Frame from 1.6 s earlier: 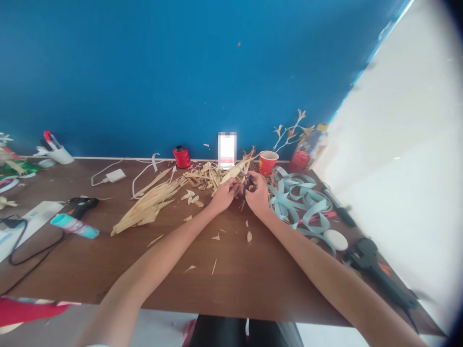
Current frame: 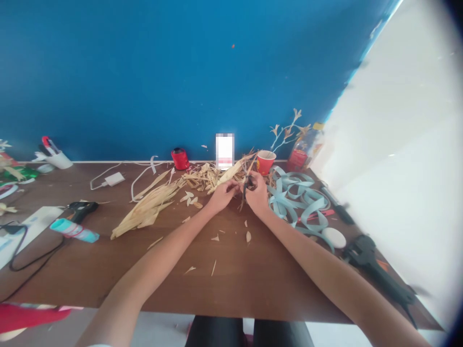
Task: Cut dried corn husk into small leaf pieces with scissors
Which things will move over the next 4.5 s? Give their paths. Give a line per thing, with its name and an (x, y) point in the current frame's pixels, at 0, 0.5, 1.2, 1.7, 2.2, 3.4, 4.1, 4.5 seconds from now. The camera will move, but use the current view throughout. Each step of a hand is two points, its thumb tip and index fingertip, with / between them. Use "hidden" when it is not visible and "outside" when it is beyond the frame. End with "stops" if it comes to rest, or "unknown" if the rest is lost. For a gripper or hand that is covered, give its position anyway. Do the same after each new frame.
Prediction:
left hand: (240, 187)/(242, 188) (242, 188)/(240, 191) (244, 192)/(242, 196) (244, 194)/(237, 193) (242, 195)/(235, 190) (239, 188)/(237, 187) (235, 183)/(232, 185) (234, 183)/(235, 182)

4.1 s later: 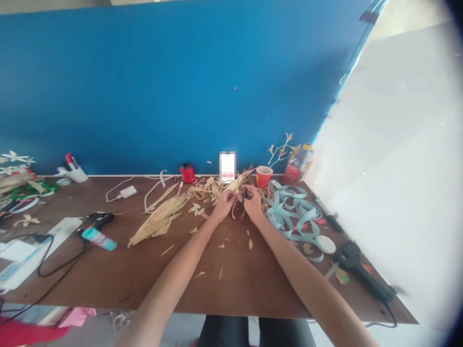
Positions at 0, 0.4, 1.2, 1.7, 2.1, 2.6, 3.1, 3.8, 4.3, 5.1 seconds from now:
black-handled scissors: (245, 195) (245, 194) (244, 195) (242, 193) (240, 190) (242, 188) (241, 187) (247, 185) (247, 187) (260, 168)
large dried corn husk: (237, 183) (235, 182) (234, 181) (235, 180) (236, 179) (238, 177) (238, 178) (236, 181) (237, 180) (236, 169)
left hand: (238, 195)/(235, 197) (237, 196)/(238, 195) (235, 193)/(236, 195) (231, 191)/(232, 193) (233, 192)/(233, 191) (236, 193)/(234, 194) (235, 192)/(233, 194) (232, 192)/(234, 193) (229, 190)/(229, 188) (228, 193)/(227, 188)
right hand: (240, 196)/(242, 187) (240, 197)/(243, 187) (237, 197)/(241, 188) (235, 197)/(237, 186) (233, 197)/(231, 183) (238, 195)/(235, 182) (236, 194)/(235, 183) (238, 188)/(238, 180) (243, 193)/(240, 183) (258, 176)/(257, 168)

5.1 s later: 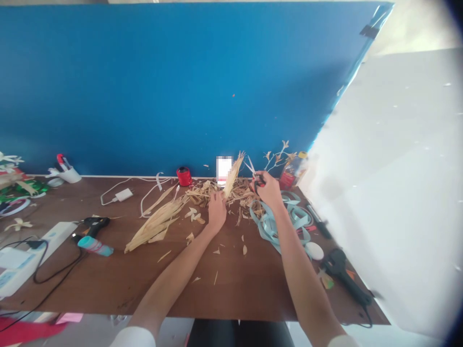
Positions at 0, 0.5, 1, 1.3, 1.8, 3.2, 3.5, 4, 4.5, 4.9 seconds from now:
black-handled scissors: (256, 176) (244, 181) (252, 181) (245, 182) (244, 185) (254, 185) (254, 185) (254, 183) stops
large dried corn husk: (233, 175) (237, 185) (238, 182) (239, 180) (239, 175) (241, 179) (242, 186) (242, 188) (242, 191) (238, 182)
left hand: (225, 199)/(224, 193) (228, 200)/(227, 191) (227, 200)/(228, 192) (228, 200)/(228, 193) (228, 200)/(230, 190) (229, 201)/(234, 196) (232, 200)/(233, 198) (234, 203)/(233, 202) (235, 205)/(234, 203) (232, 201)/(228, 202)
right hand: (254, 184)/(254, 176) (241, 189)/(241, 179) (247, 185)/(252, 179) (240, 188)/(247, 175) (238, 190)/(252, 169) (248, 180)/(254, 174) (247, 181)/(253, 175) (245, 183)/(256, 172) (246, 182)/(259, 170) (249, 180)/(260, 168)

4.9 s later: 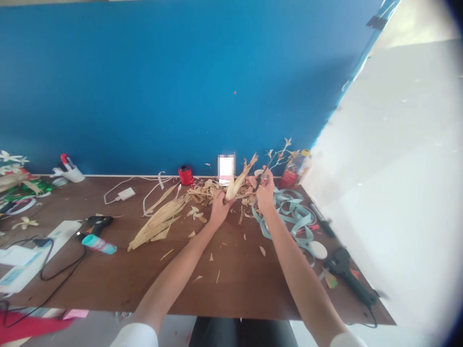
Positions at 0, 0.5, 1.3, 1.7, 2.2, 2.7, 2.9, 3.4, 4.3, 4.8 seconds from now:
black-handled scissors: (259, 179) (240, 193) (246, 200) (246, 199) (247, 199) (244, 200) (242, 201) (239, 203) (242, 204) (250, 191)
large dried corn husk: (239, 180) (231, 176) (228, 178) (228, 178) (231, 179) (235, 179) (236, 179) (233, 179) (239, 200) (239, 200)
left hand: (234, 199)/(229, 200) (228, 196)/(227, 190) (226, 197)/(225, 190) (225, 197)/(226, 193) (225, 199)/(226, 197) (223, 196)/(227, 194) (227, 195)/(228, 196) (225, 194)/(225, 194) (226, 194)/(227, 192) (227, 194)/(226, 197)
right hand: (250, 179)/(262, 166) (238, 199)/(236, 192) (253, 203)/(243, 196) (254, 202)/(243, 197) (255, 203)/(243, 196) (251, 204)/(240, 197) (248, 204)/(238, 198) (246, 204)/(242, 205) (248, 205)/(242, 206) (243, 197)/(241, 190)

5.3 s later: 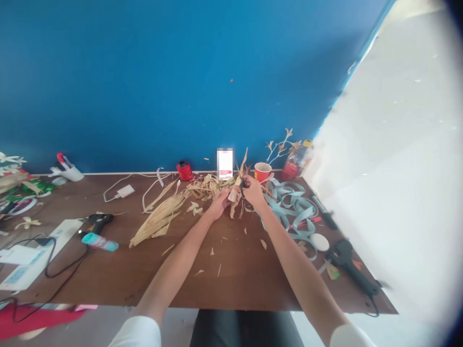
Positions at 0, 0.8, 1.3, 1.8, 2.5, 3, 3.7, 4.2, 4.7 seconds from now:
black-handled scissors: (244, 185) (241, 187) (241, 188) (243, 186) (251, 183) (282, 172) (259, 181) (241, 191) (240, 188)
small pale corn husk piece: (234, 192) (230, 184) (230, 185) (229, 185) (229, 191) (227, 191) (224, 191) (226, 188) (225, 185)
thin corn husk strip: hidden hidden hidden hidden (236, 164) (262, 162) hidden hidden hidden
right hand: (236, 187)/(238, 179) (234, 191)/(235, 179) (236, 195)/(235, 176) (238, 192)/(236, 177) (246, 188)/(244, 173) (273, 169)/(280, 161) (250, 184)/(250, 170) (243, 198)/(233, 189) (238, 195)/(234, 184)

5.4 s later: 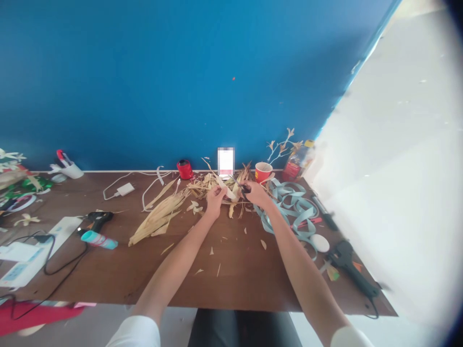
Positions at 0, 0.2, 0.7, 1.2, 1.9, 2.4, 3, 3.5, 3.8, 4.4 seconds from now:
right hand: (243, 195)/(238, 186) (243, 199)/(236, 193) (239, 199)/(235, 194) (240, 199)/(234, 194) (241, 198)/(235, 196) (240, 197)/(238, 197) (235, 196)/(231, 186) (235, 191)/(235, 181) (238, 194)/(236, 185) (242, 197)/(237, 191)

